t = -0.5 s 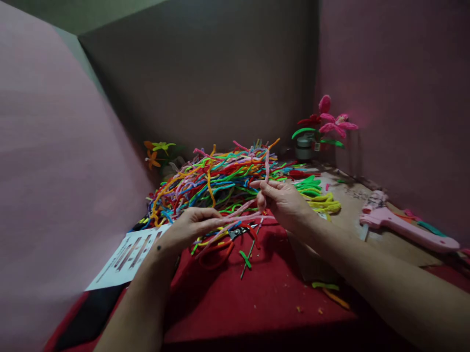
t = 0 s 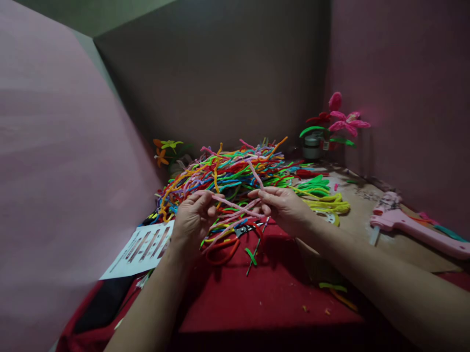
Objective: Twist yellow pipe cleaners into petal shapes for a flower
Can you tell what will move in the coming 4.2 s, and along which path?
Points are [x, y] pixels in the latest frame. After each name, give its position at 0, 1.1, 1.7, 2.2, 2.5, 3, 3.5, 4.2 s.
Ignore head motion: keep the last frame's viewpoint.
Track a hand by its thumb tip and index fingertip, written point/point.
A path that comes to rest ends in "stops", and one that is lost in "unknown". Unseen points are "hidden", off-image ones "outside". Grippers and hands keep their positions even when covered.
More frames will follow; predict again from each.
light pink pipe cleaner: [242, 209] [225, 224] [245, 229] [221, 205] [245, 214] [252, 205] [255, 204] [241, 209]
light pink pipe cleaner: hidden [254, 203] [255, 197] [267, 169] [249, 197] [246, 207] [257, 203] [247, 208]
left hand: [211, 193]/[213, 196] [154, 184]/[162, 185] [187, 190]/[182, 191] [174, 193]/[170, 193] [196, 193]/[192, 196] [203, 193]/[202, 195] [220, 198]/[218, 188] [248, 206]/[252, 203]
right hand: [259, 193]/[252, 195] [277, 177]/[270, 175] [266, 199]/[264, 204] [268, 178]/[264, 181] [250, 209]/[248, 204] [246, 207]/[239, 214] [254, 198]/[252, 213] [250, 201]/[247, 226]

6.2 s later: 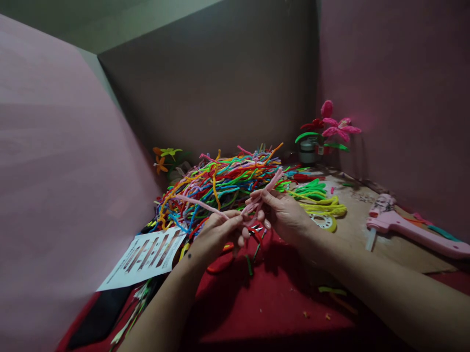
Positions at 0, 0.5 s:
left hand: [245, 217]/[251, 224] [236, 207]/[244, 205]
right hand: [260, 191]/[252, 196] [258, 194]/[248, 205]

